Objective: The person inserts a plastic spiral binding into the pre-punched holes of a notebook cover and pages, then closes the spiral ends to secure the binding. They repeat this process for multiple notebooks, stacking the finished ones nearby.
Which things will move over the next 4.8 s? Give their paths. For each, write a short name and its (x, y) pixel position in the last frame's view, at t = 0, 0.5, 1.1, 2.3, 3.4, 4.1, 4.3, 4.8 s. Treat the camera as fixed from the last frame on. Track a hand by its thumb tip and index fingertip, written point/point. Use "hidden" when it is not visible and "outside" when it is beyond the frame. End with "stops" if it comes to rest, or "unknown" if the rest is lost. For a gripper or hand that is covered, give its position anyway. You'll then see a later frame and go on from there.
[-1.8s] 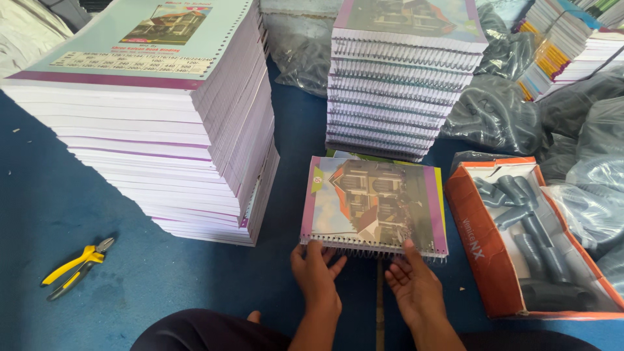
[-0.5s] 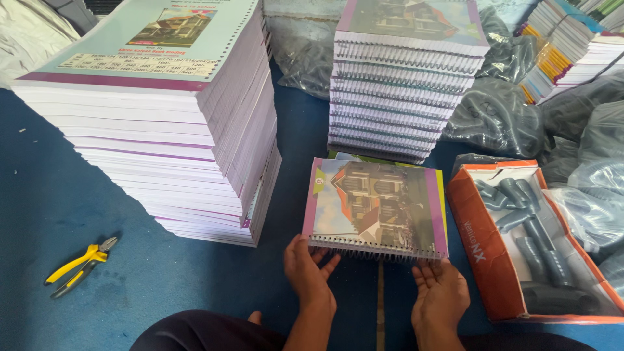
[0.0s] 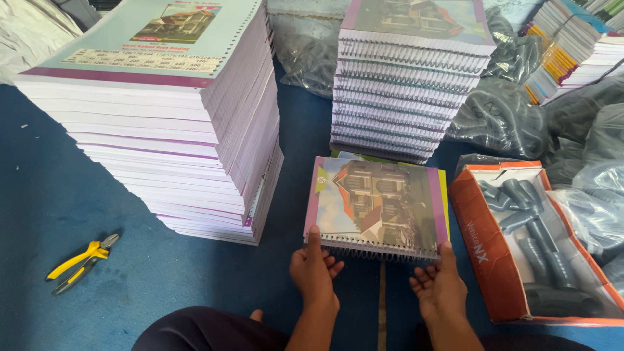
spiral-bound notebook with house cover and purple edges: (377, 206) (377, 206) (376, 208) (379, 204) (378, 206) (380, 205) (387, 201) (403, 232)
left hand: (313, 229)/(320, 248) (309, 235)/(310, 235) (315, 238)/(329, 237) (346, 235)/(353, 248) (322, 231)/(334, 253) (382, 250)/(387, 240) (387, 240)/(393, 233) (404, 215)/(412, 197)
right hand: (446, 245)/(431, 261) (447, 248)/(431, 255) (440, 242)/(425, 255) (420, 246)/(411, 249) (398, 245)/(388, 248) (409, 261)/(402, 269) (440, 266)/(436, 270) (465, 233)/(473, 210)

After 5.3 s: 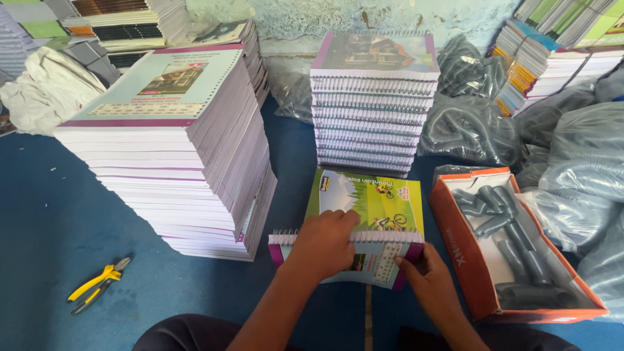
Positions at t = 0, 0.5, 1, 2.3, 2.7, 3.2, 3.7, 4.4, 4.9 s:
spiral-bound notebook with house cover and purple edges: (346, 257) (346, 255) (346, 254) (350, 250) (348, 251) (348, 250) stops
left hand: (346, 243)/(350, 226) (413, 248)/(417, 218) (417, 232)/(415, 231) (421, 231)/(418, 229) (420, 232)/(418, 226) (424, 238)/(421, 232) (422, 240)/(422, 233) (417, 244)/(420, 228) (414, 248)/(415, 220)
right hand: (398, 260)/(403, 250) (418, 250)/(422, 240) (425, 243)/(417, 234) (424, 240)/(416, 236) (422, 238)/(415, 239) (428, 232)/(422, 232) (432, 231)/(425, 230) (430, 235)/(428, 238) (420, 242)/(418, 221)

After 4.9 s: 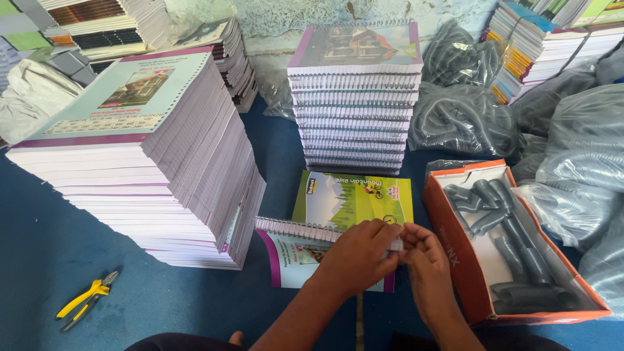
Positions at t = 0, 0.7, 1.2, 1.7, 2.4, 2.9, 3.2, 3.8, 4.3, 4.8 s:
spiral-bound notebook with house cover and purple edges: (329, 256) (329, 262) (327, 268) (313, 276) (254, 260) (310, 267) (328, 269) (333, 265) (330, 260) (330, 261)
left hand: (398, 259)/(398, 229) (343, 254)/(347, 239) (307, 227)/(282, 243) (302, 238)/(274, 241) (278, 241)/(284, 194) (325, 265)/(347, 235) (354, 272)/(358, 240) (373, 248)/(375, 224) (391, 248)/(399, 224) (392, 248)/(401, 227)
right hand: (407, 250)/(406, 227) (378, 270)/(384, 237) (371, 280)/(373, 264) (341, 342)/(349, 302) (364, 297)/(366, 272) (375, 280)/(379, 258) (386, 276)/(387, 264) (409, 250)/(409, 232) (408, 243)/(401, 242) (407, 244)/(402, 244)

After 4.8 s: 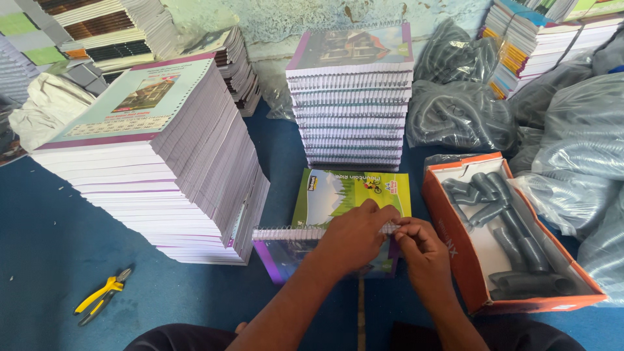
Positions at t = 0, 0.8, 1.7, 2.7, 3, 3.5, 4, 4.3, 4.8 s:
spiral-bound notebook with house cover and purple edges: (327, 253) (325, 252) (326, 253) (325, 252) (325, 251) (323, 247) (325, 248) (329, 234) (345, 172)
left hand: (385, 239)/(394, 219) (391, 233)/(396, 229) (389, 231)/(397, 224) (385, 230)/(391, 220) (382, 236)/(385, 209) (260, 231)/(245, 196) (271, 237)/(265, 223) (269, 207)/(268, 198) (283, 158)/(281, 151)
right hand: (401, 235)/(396, 236) (402, 230)/(397, 231) (409, 223)/(401, 223) (400, 224)/(395, 227) (389, 247)/(394, 216) (377, 243)/(377, 236) (376, 242)/(378, 230) (387, 216)/(382, 211) (403, 169)/(406, 165)

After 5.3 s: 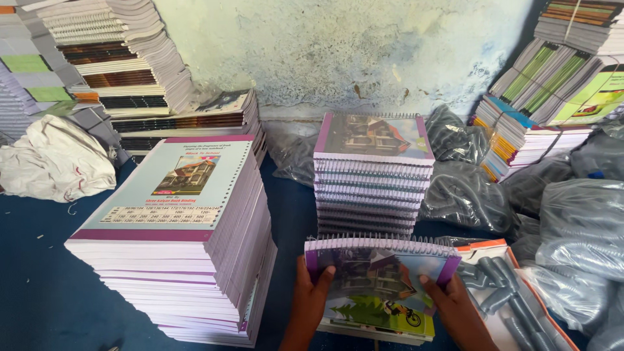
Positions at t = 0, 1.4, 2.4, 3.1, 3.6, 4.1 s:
spiral-bound notebook with house cover and purple edges: (380, 273) (393, 263) (381, 263) (367, 292) (365, 294) (379, 263)
left hand: (331, 265)/(321, 256) (307, 273)/(291, 270) (355, 301)/(337, 277) (324, 315)/(322, 298) (314, 318)/(312, 311) (311, 266)/(315, 263)
right hand: (423, 279)/(424, 271) (399, 241)/(392, 229) (411, 276)/(413, 266) (452, 287)/(433, 305) (430, 305)/(427, 310) (451, 289)/(442, 283)

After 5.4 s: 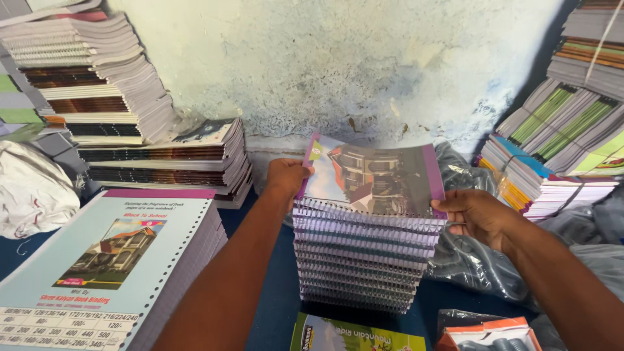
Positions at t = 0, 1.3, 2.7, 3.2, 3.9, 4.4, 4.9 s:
spiral-bound notebook with house cover and purple edges: (371, 180) (369, 189) (373, 196) stops
unbound punched notebook with light blue cover: (97, 268) (97, 268) (97, 268) (97, 268) (104, 264) (107, 258) (102, 264)
left hand: (312, 170)/(311, 168) (310, 180)/(296, 164) outside (216, 315)/(222, 306) (163, 311)/(145, 286) (158, 308)/(141, 271) (144, 300)/(145, 248)
right hand: (432, 202)/(432, 204) (428, 210)/(435, 222) outside outside outside stops

